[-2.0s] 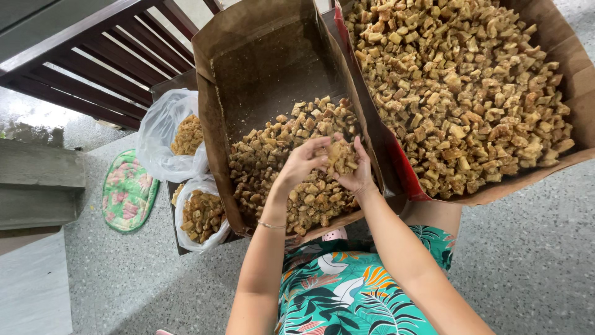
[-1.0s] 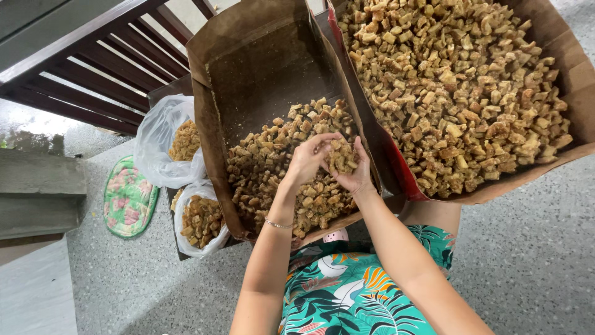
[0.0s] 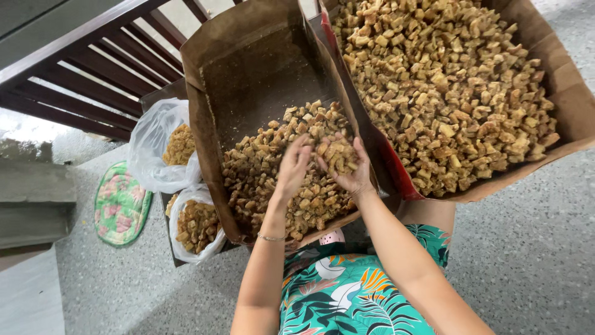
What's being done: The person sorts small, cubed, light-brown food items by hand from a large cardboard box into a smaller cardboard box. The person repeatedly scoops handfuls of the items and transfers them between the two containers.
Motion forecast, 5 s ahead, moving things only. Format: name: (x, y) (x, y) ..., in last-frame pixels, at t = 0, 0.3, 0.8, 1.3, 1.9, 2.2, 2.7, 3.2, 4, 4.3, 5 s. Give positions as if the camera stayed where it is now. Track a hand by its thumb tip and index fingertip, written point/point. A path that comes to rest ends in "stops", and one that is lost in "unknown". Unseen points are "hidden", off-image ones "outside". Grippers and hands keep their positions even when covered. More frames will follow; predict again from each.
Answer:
handful of light-brown food cubes: (339, 155) (412, 96) hidden hidden hidden hidden hidden hidden hidden hidden hidden
handful of light-brown food cubes: hidden hidden hidden hidden (315, 157) (319, 159) (317, 161) (319, 161) (324, 163) (334, 160) (341, 158)
left hand: (308, 148)/(307, 136) (293, 166)/(291, 160) (256, 143)/(247, 138) (295, 171)/(295, 151) (316, 164)/(311, 148) (310, 156)/(317, 153) (310, 154)/(316, 150) (313, 151)/(312, 145) (316, 161)/(315, 153) (324, 156)/(324, 147) (308, 177)/(306, 169)
right hand: (357, 136)/(337, 135) (439, 79)/(424, 83) (482, 61)/(463, 75) (340, 149)/(334, 146) (327, 153)/(322, 147) (329, 155)/(328, 146) (324, 158)/(317, 152) (329, 155)/(325, 152) (325, 156)/(321, 151) (340, 147)/(331, 149) (354, 139)/(345, 143)

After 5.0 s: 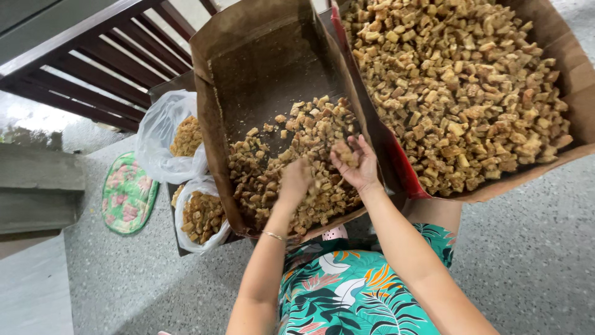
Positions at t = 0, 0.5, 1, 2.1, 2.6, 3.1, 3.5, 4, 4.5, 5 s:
handful of light-brown food cubes: (347, 155) (331, 160) (331, 160) (326, 161) (329, 166) (340, 160) (340, 157) (341, 157) (334, 161) (332, 166)
left hand: (312, 173)/(310, 166) (312, 150)/(325, 153) (320, 146)/(326, 141) (315, 149)/(320, 149) (323, 150)/(321, 146) (336, 157)/(340, 145) (326, 151)/(330, 133) (341, 168)/(339, 155) (317, 149)/(327, 144) (325, 151)/(322, 144)
right hand: (360, 137)/(351, 140) (340, 139)/(323, 142) (346, 141)/(326, 140) (326, 153)/(315, 147) (329, 152)/(324, 149) (348, 139)/(333, 142) (350, 140)/(332, 138) (346, 142)/(337, 139) (339, 144)/(328, 146) (332, 150)/(328, 148)

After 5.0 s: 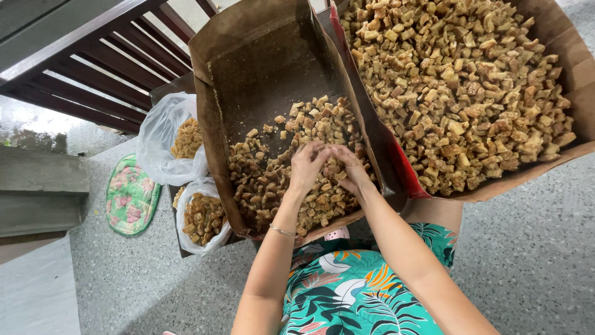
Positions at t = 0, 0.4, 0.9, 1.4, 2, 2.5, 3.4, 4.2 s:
handful of light-brown food cubes: (333, 167) (332, 168) (339, 159) (346, 156) (338, 160) (375, 131) (341, 161) hidden
left hand: (326, 151)/(323, 144) (321, 152)/(320, 145) (310, 151)/(315, 140) (302, 172)/(307, 161) (301, 161)/(301, 146) (316, 167)/(316, 153) (315, 144)/(321, 147) (187, 204)/(184, 202)
right hand: (333, 150)/(329, 148) (329, 153)/(327, 150) (350, 137)/(334, 140) (357, 138)/(347, 133) (347, 140)/(333, 140) (386, 102)/(367, 112) (347, 136)/(332, 142) (463, 66)/(473, 61)

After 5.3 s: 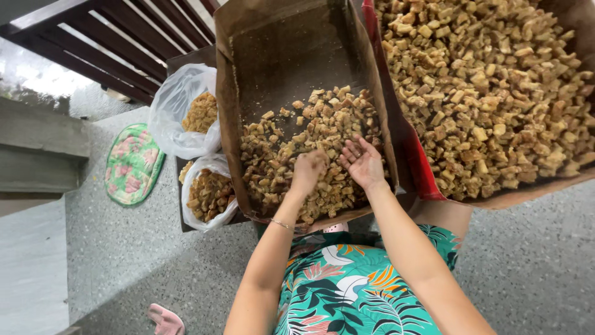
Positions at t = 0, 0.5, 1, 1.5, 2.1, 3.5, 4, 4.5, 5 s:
handful of light-brown food cubes: hidden (347, 154) (349, 158) (349, 154) (364, 150) (352, 153) (355, 153) (354, 149) (354, 148)
left hand: (324, 163)/(326, 157) (335, 149)/(339, 132) (343, 144)/(344, 138) (339, 130)/(345, 123) (325, 172)/(328, 160) (349, 132)/(351, 130) (337, 134)/(340, 132) (337, 134)/(338, 130) (335, 132)/(340, 135)
right hand: (364, 140)/(357, 137) (365, 133)/(340, 135) (361, 137)/(340, 141) (367, 131)/(338, 133) (380, 132)/(365, 132) (367, 133)/(345, 133) (373, 130)/(345, 129) (366, 134)/(349, 129) (368, 134)/(350, 128)

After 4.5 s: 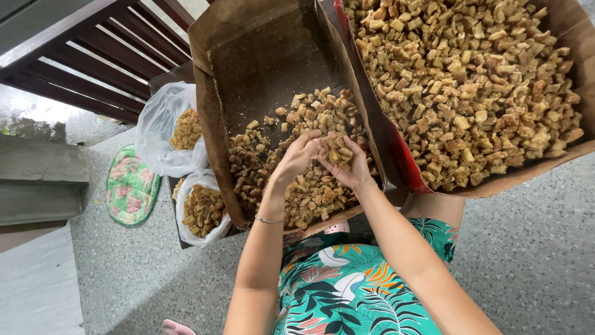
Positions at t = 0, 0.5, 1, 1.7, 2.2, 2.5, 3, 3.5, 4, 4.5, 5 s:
left hand: (316, 139)/(319, 135) (315, 137)/(321, 139) (333, 162)/(340, 134) (306, 145)/(299, 131) (329, 122)/(342, 93) (322, 130)/(331, 110) (308, 165)/(307, 152) (318, 164)/(313, 154) (314, 166)/(314, 158) (312, 164)/(314, 155) (314, 168)/(317, 161)
right hand: (346, 135)/(329, 132) (349, 136)/(330, 131) (353, 135)/(335, 132) (453, 66)/(461, 53) (343, 116)/(335, 91) (339, 127)/(335, 100) (319, 157)/(317, 155) (332, 152)/(325, 151) (332, 151)/(325, 152) (326, 159)/(317, 151) (333, 151)/(324, 151)

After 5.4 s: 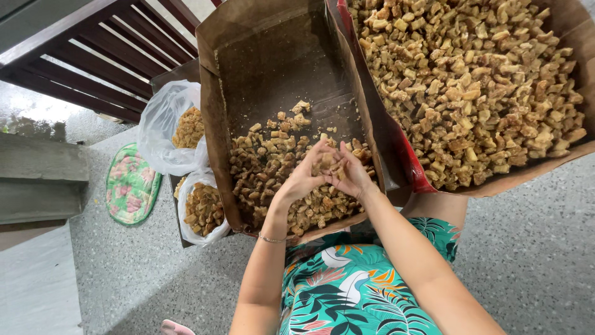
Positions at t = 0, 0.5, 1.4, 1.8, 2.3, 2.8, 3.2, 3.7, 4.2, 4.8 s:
handful of light-brown food cubes: (328, 165) (327, 163) (348, 157) (338, 159) (342, 157) (336, 162) (334, 167) (341, 157) (360, 145) hidden
left hand: (324, 178)/(327, 134) (309, 143)/(318, 133) (311, 174)/(312, 163) (323, 155)/(332, 144) (328, 153)/(337, 139) (325, 147)/(330, 144) (329, 149)/(325, 142) (329, 147)/(330, 141) (293, 165)/(289, 152) (321, 190)/(310, 168)
right hand: (345, 144)/(323, 150) (343, 142)/(317, 147) (362, 135)/(343, 130) (352, 139)/(329, 134) (355, 137)/(333, 136) (347, 138)/(326, 148) (334, 150)/(330, 150) (348, 141)/(331, 137) (369, 122)/(355, 127) (410, 97)/(403, 100)

